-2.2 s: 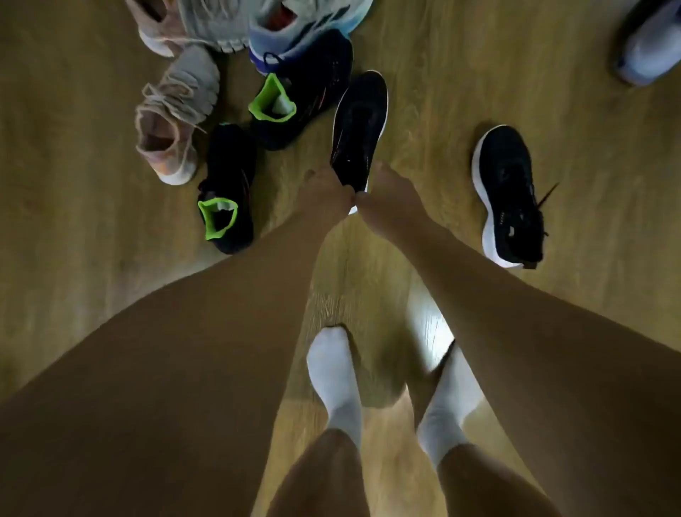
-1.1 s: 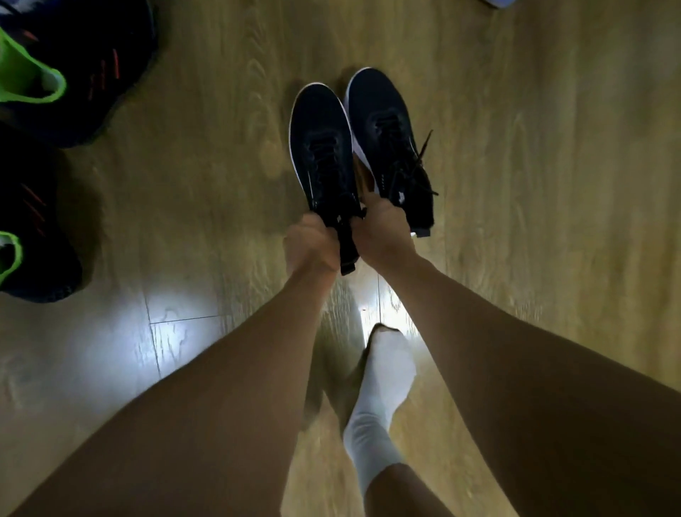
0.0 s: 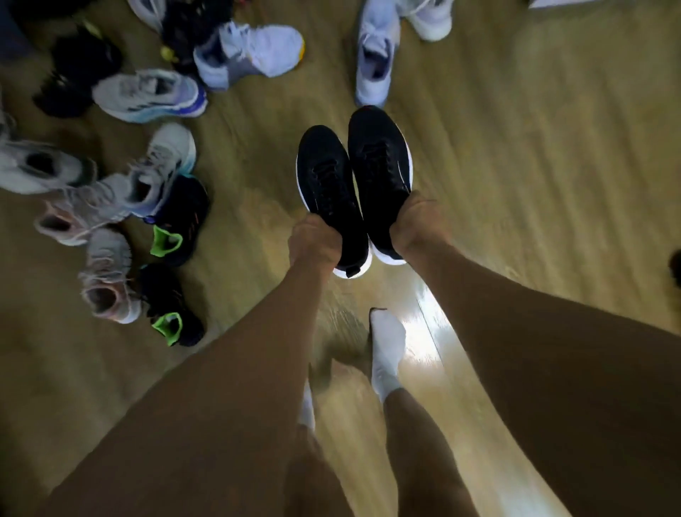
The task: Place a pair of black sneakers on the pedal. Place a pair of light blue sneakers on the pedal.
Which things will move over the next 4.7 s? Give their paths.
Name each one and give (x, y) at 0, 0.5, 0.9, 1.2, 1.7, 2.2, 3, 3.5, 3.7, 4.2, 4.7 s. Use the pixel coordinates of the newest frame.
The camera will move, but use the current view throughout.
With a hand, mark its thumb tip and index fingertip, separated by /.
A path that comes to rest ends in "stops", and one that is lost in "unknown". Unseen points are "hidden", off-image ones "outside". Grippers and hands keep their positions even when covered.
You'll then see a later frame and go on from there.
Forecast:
black sneaker with white sole: (332, 197) outside hidden hidden outside outside outside outside stops
black sneaker with white sole: (382, 181) hidden hidden hidden outside outside outside outside stops

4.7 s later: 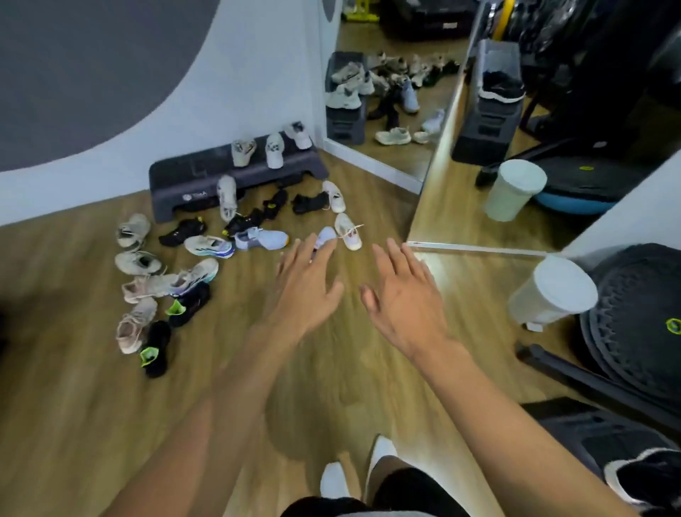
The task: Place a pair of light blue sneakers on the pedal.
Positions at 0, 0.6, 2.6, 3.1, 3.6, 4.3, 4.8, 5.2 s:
light blue sneaker with orange accents: (261, 239) (261, 239) (267, 238) (290, 243) (292, 240) (292, 240) (292, 242) (293, 246)
light blue sneaker with orange accents: (323, 239) (323, 239) (323, 239) (323, 239) (322, 245) (326, 252) (315, 262) (313, 264)
left hand: (337, 277)/(330, 236) (288, 210)/(280, 187) (253, 234)/(259, 231) (280, 248)/(283, 247) (306, 238)/(307, 235) (306, 256)/(307, 253) (287, 253)/(282, 246) (281, 259)/(278, 259)
right hand: (364, 283)/(378, 242) (299, 209)/(306, 191) (253, 239)/(254, 243) (291, 250)/(291, 253) (310, 236)/(313, 235) (321, 256)/(326, 258) (312, 263)/(316, 266) (310, 262)/(316, 264)

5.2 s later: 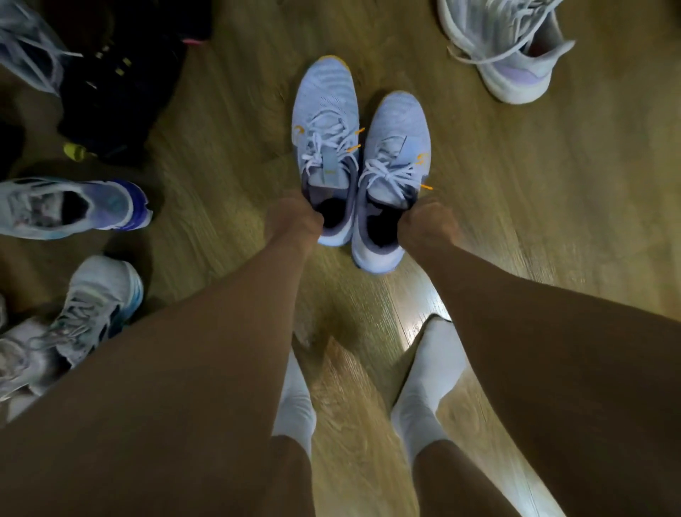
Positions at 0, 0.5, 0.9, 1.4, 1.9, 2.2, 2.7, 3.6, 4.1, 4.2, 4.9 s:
light blue sneaker with orange accents: (327, 149) (329, 168) (497, 85) hidden hidden hidden hidden outside outside outside outside
light blue sneaker with orange accents: (392, 181) (391, 192) (608, 162) hidden hidden hidden hidden outside outside outside outside
left hand: (311, 213)/(296, 208) (310, 212)/(296, 210) (435, 146)/(390, 118) unknown
right hand: (414, 211)/(427, 204) (423, 220)/(431, 212) outside unknown

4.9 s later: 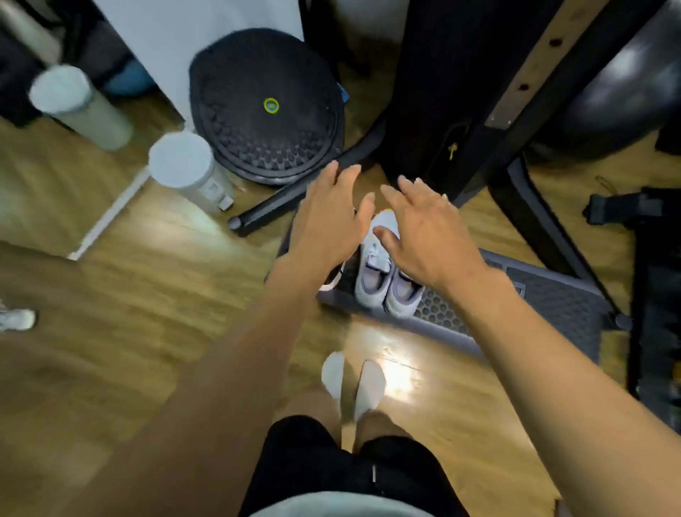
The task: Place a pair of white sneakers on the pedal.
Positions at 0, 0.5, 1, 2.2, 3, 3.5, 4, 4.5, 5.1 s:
white sneaker with coral insole: (15, 319) (15, 319) (15, 319) (15, 319) (8, 316) outside outside stops
left hand: (369, 193)/(354, 163) outside outside outside outside outside outside outside outside
right hand: (376, 223)/(385, 179) outside outside outside outside/(2, 311) outside outside outside outside

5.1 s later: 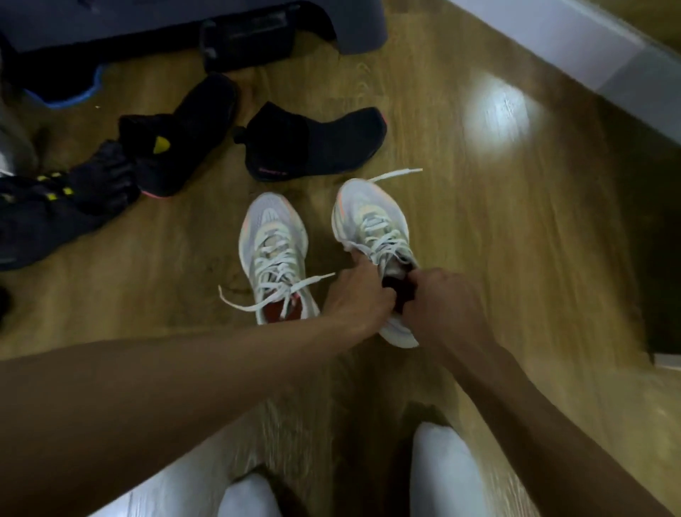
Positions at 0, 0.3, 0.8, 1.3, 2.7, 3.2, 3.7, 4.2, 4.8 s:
white sneaker with coral insole: (277, 267) (277, 267) (279, 277) (253, 185) hidden hidden hidden hidden hidden
white sneaker with coral insole: (379, 256) (345, 266) (344, 266) (427, 157) hidden hidden hidden hidden hidden
left hand: (388, 288)/(370, 251) (340, 287)/(339, 295) (267, 311)/(265, 319) (180, 241)/(178, 259) unknown
right hand: (400, 293)/(406, 289) (358, 300)/(365, 301) (372, 283)/(372, 285) (533, 179)/(519, 189) unknown

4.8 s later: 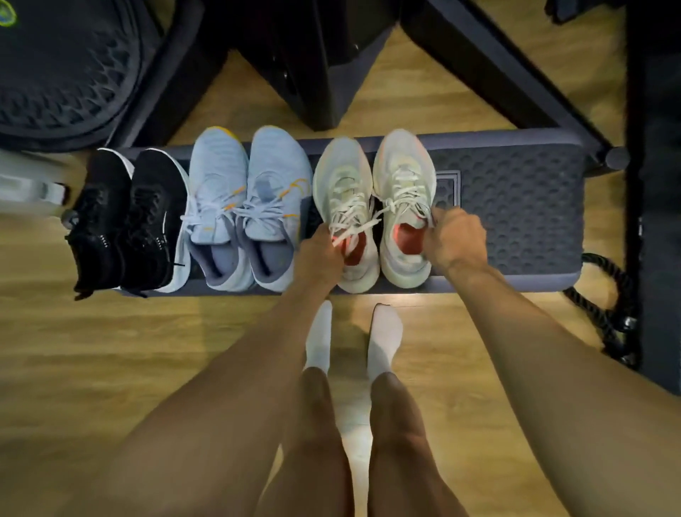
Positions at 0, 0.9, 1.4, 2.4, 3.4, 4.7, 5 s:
white sneaker with coral insole: (404, 208) (400, 244) (400, 244) hidden hidden hidden hidden
left hand: (336, 241)/(333, 234) (288, 195)/(269, 156) unknown
right hand: (434, 226)/(432, 225) (312, 170)/(331, 124) unknown

